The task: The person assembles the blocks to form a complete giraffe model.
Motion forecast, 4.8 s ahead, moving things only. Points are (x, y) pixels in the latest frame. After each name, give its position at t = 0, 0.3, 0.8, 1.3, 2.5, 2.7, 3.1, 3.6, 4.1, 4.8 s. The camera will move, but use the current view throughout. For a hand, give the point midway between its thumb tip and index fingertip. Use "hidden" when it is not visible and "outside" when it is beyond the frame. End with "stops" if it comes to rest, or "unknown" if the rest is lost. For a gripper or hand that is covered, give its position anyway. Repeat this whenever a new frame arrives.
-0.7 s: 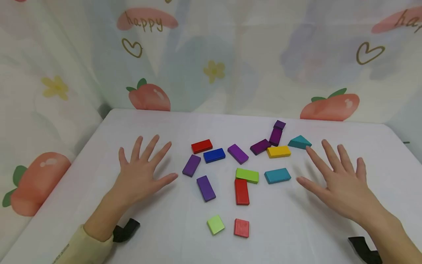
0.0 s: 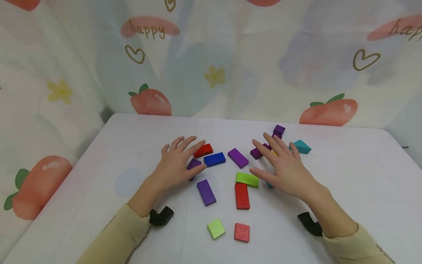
blue rectangular block: (214, 159) (214, 159) (214, 159) (211, 165) (208, 179) (209, 181) (209, 181) (209, 183) (210, 186) (210, 186)
red rectangular block: (202, 150) (202, 150) (202, 150) (202, 150) (209, 155) (210, 162) (212, 170) (211, 172) stops
left hand: (212, 154) (216, 152) (217, 162) (212, 166) (209, 179) (209, 181) (210, 180) (212, 182) (213, 185) (213, 186)
right hand: (260, 156) (244, 154) (230, 146) (222, 144) (222, 155) (224, 162) (225, 171) (225, 171) (244, 172) (251, 192)

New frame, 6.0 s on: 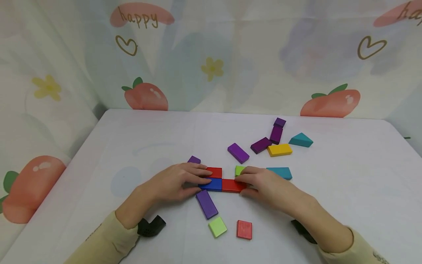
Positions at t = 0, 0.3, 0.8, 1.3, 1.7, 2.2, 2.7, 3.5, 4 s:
lime green rectangular block: (245, 172) (245, 172) (246, 172) (235, 173) stops
bright purple rectangular block: (238, 153) (238, 153) (238, 153) (238, 153) (238, 153) (238, 153) (238, 153) (242, 156) (252, 173)
right hand: (245, 188) (250, 181) (257, 175) (248, 175) (246, 175) (248, 169) (249, 151) (249, 155) (260, 175)

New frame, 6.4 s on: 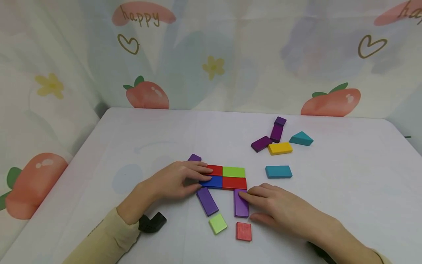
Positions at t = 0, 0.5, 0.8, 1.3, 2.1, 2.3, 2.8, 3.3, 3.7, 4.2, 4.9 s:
right hand: (251, 208) (251, 208) (250, 208) (252, 195) (245, 191) (245, 192) (244, 192) (244, 191) (244, 191) (244, 186) unknown

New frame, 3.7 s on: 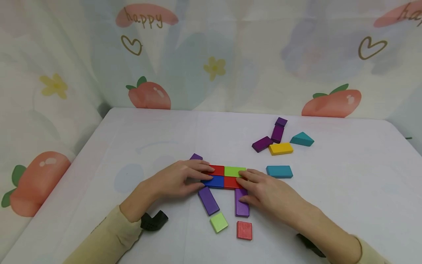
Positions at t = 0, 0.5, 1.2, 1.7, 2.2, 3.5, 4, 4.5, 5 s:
light green square block: (219, 223) (219, 223) (219, 223) (219, 223) (219, 223) (220, 224) (217, 231) (201, 229) (204, 225)
left hand: (216, 182) (219, 201) (218, 210) (212, 209) (212, 209) (231, 228) (229, 233) (212, 234) (209, 234)

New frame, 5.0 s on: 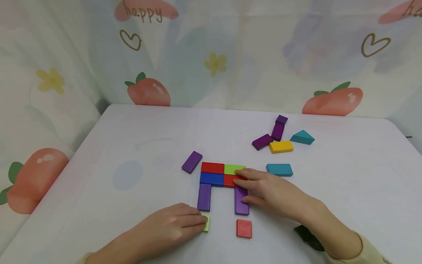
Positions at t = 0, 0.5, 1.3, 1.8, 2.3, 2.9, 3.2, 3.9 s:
left hand: (209, 232) (207, 226) (213, 223) (222, 191) (223, 194) unknown

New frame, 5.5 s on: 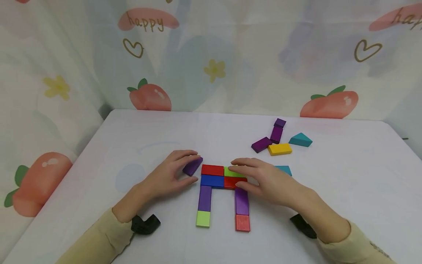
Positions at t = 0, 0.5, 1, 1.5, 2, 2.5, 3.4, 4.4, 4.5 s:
teal rectangular block: (282, 170) (282, 170) (279, 172) (273, 174) (268, 172) (261, 175) (258, 176) stops
left hand: (206, 169) (218, 189) (218, 195) stops
right hand: (241, 178) (269, 166) (281, 171) (276, 175) (271, 175) (265, 178) stops

